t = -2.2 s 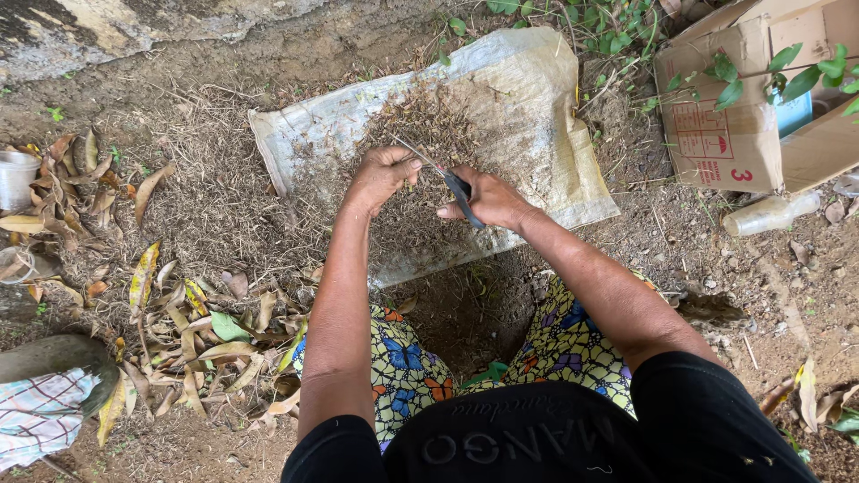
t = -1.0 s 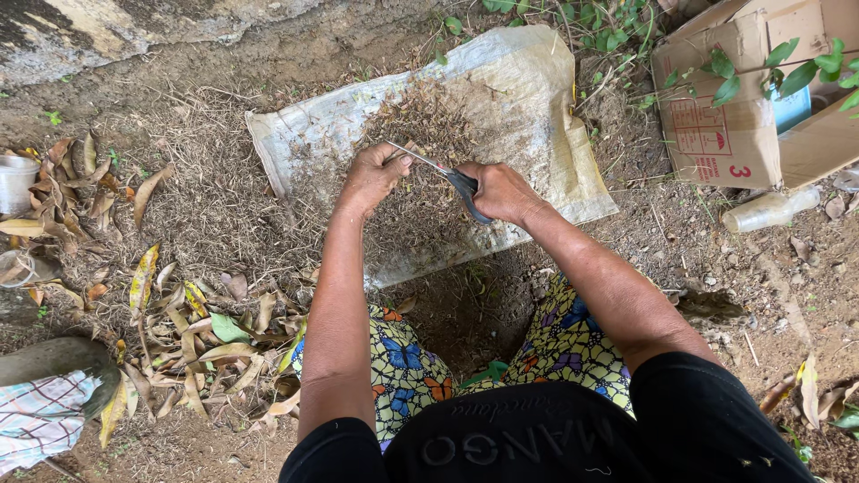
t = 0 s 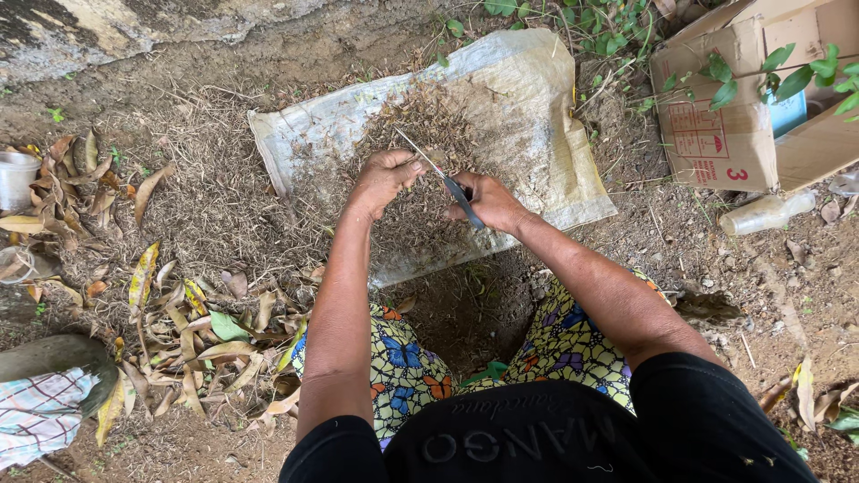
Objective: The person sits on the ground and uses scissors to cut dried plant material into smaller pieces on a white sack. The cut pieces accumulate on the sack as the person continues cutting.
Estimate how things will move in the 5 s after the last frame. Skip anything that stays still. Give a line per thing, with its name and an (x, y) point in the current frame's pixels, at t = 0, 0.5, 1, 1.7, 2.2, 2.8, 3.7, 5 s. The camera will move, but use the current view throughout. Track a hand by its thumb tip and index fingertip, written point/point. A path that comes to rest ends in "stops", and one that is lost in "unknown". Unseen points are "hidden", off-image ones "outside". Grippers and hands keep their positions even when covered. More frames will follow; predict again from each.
left hand: (421, 165)/(424, 170) (421, 159)/(428, 162) (425, 160)/(432, 161) (421, 161)/(431, 168) (427, 161)/(433, 164) (422, 163)/(430, 166) (411, 153)/(421, 152) (408, 156)/(412, 158)
right hand: (443, 215)/(450, 189) (442, 217)/(452, 188) (448, 216)/(450, 186) (451, 214)/(455, 191) (438, 213)/(449, 184) (440, 217)/(454, 193) (443, 215)/(448, 189) (425, 217)/(434, 185)

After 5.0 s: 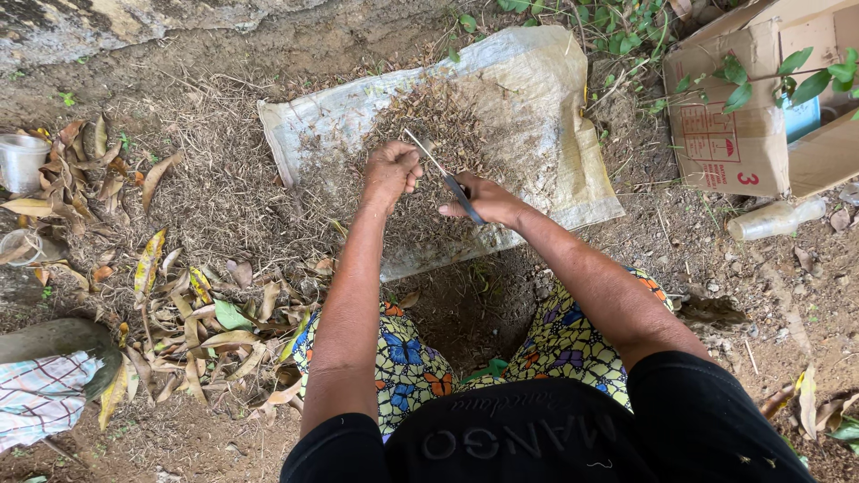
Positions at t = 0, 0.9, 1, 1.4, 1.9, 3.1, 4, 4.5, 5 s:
black-handled scissors: (450, 178) (448, 182) (452, 183) (407, 179) (285, 206) (277, 192) (253, 218) (301, 148) hidden
tangled bunch of dried grass: hidden hidden hidden hidden (235, 188) (149, 188) (178, 215) (239, 152) (362, 104)
left hand: (416, 151)/(420, 153) (413, 152)/(417, 148) (421, 147)/(424, 144) (400, 155)/(400, 164) (252, 173)/(256, 177) (164, 170)/(151, 168) (142, 195)/(155, 181) (247, 133)/(234, 118) (385, 89)/(369, 89)
right hand: (432, 212)/(441, 180) (439, 212)/(444, 194) (440, 209)/(449, 196) (398, 218)/(402, 179) (304, 228)/(273, 190) (293, 206)/(274, 185) (283, 229)/(259, 212) (306, 175)/(290, 136) (395, 138)/(391, 122)

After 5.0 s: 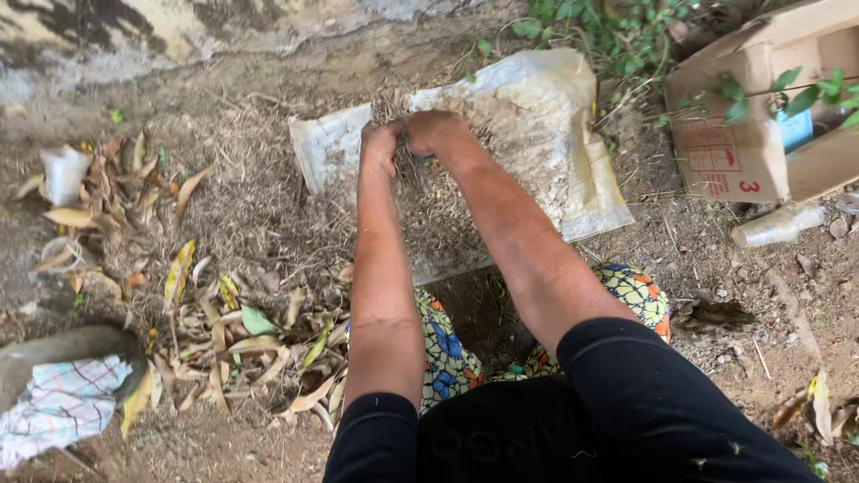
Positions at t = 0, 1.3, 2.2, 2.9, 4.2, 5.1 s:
black-handled scissors: hidden (478, 100) (471, 155) (472, 156) (483, 159) (495, 164)
tangled bunch of dried grass: (393, 118) (452, 153) (430, 151) (431, 159) (442, 168) (440, 158)
left hand: (416, 104)/(398, 105) (455, 128)/(416, 138) (433, 123)/(423, 133) (447, 137)/(413, 139) (460, 146)/(427, 138) (454, 138)/(416, 138)
right hand: (424, 149)/(419, 135) (451, 123)/(462, 98) (468, 190)/(475, 148) (469, 191)/(472, 160) (481, 196)/(481, 167) (494, 200)/(494, 160)

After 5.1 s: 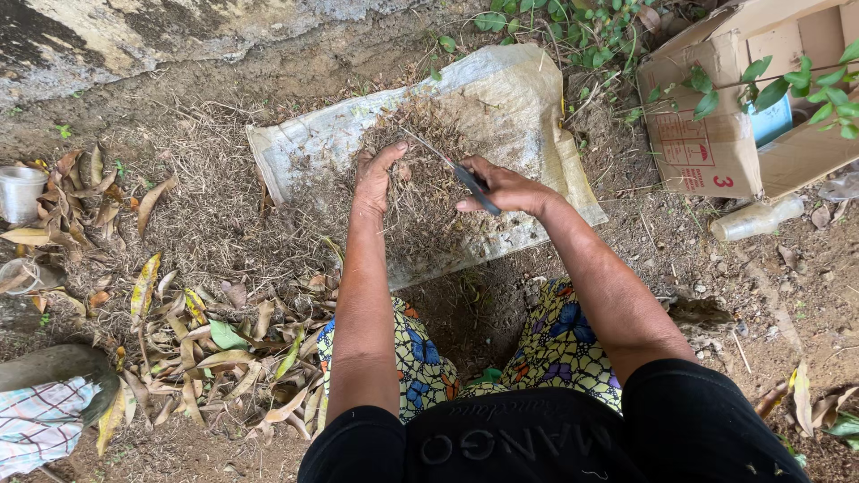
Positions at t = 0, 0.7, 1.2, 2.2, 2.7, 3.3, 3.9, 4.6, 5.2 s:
black-handled scissors: (456, 169) (443, 169) (449, 171) (463, 166) (455, 166) (454, 168) (457, 172) (460, 128) (453, 115)
tangled bunch of dried grass: (401, 164) (406, 168) (409, 172) (412, 166) (413, 169) (413, 167) (411, 173) (421, 159) (423, 160)
left hand: (411, 143)/(377, 143) (422, 152)/(383, 144) (428, 158)/(409, 144) (431, 163)/(392, 144) (433, 164)/(403, 153) (430, 159)/(418, 151) (429, 170)/(407, 150) (438, 162)/(414, 140) (436, 164)/(399, 146)
right hand: (454, 208)/(457, 164) (443, 207)/(443, 171) (448, 214)/(454, 168) (464, 205)/(467, 162) (468, 199)/(457, 169) (462, 204)/(456, 171) (471, 207)/(458, 171) (441, 169)/(449, 136) (435, 155)/(441, 116)

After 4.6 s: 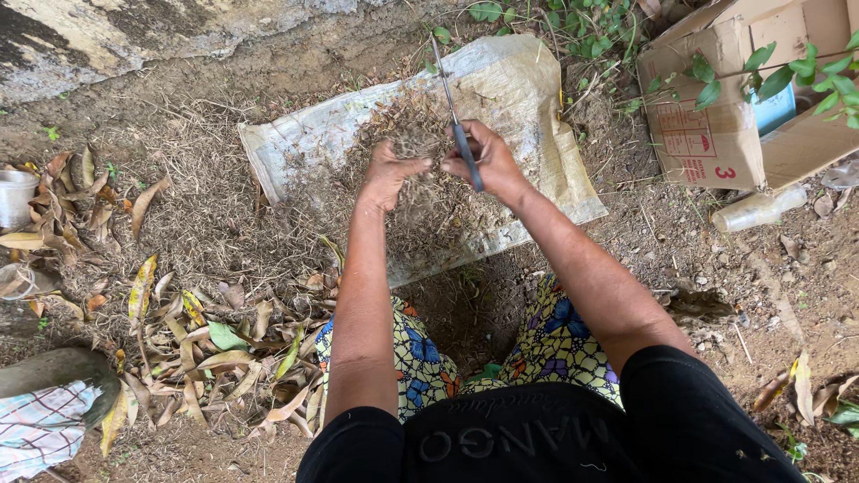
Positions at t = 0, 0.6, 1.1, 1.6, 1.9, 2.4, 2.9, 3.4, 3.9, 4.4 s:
black-handled scissors: (456, 123) (449, 110) (441, 117) (447, 110) (450, 108) (451, 110) (475, 116) (491, 159) (544, 158) (595, 164)
tangled bunch of dried grass: (417, 156) (419, 156) (419, 158) (416, 155) (416, 153) (420, 157) (413, 143) (438, 132) (489, 120) (556, 132)
left hand: (434, 158)/(409, 135) (432, 161)/(394, 142) (420, 148)/(391, 144) (428, 162)/(393, 136) (428, 164)/(408, 137) (426, 162)/(414, 133) (434, 134)/(422, 122) (455, 128)/(440, 105) (506, 115)/(497, 85) (574, 133)/(573, 105)
right hand: (437, 166)/(444, 131) (431, 152)/(436, 111) (435, 154)/(434, 112) (438, 150)/(441, 109) (447, 142)/(447, 104) (463, 134)/(464, 113) (472, 162)/(485, 120) (485, 197)/(493, 174) (532, 194)/(547, 182) (576, 191)/(584, 178)

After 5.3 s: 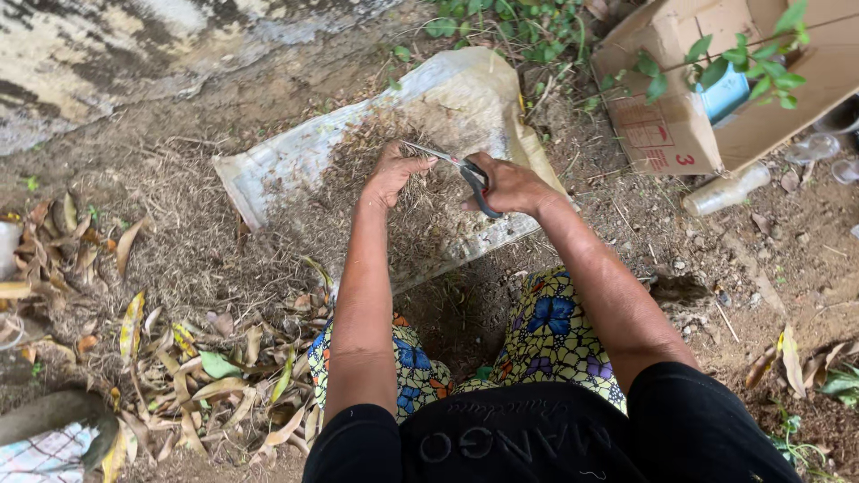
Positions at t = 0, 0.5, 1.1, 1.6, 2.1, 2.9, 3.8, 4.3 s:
black-handled scissors: (460, 166) (417, 178) (410, 178) (407, 181) (402, 185) (404, 184) (395, 150) (405, 130)
tangled bunch of dried grass: (416, 166) (377, 187) (380, 194) (381, 197) (377, 200) (380, 198) (392, 178) (385, 183)
left hand: (440, 156)/(419, 139) (389, 166)/(385, 161) (386, 174)/(370, 161) (393, 182)/(373, 169) (391, 189)/(380, 169) (392, 193)/(392, 174) (416, 206)/(382, 134) (390, 178)/(382, 173)
right hand: (461, 210)/(468, 156) (419, 219)/(425, 169) (420, 223)/(419, 166) (417, 211)/(421, 173) (407, 223)/(412, 174) (421, 211)/(414, 176) (400, 190)/(393, 145) (398, 174)/(394, 127)

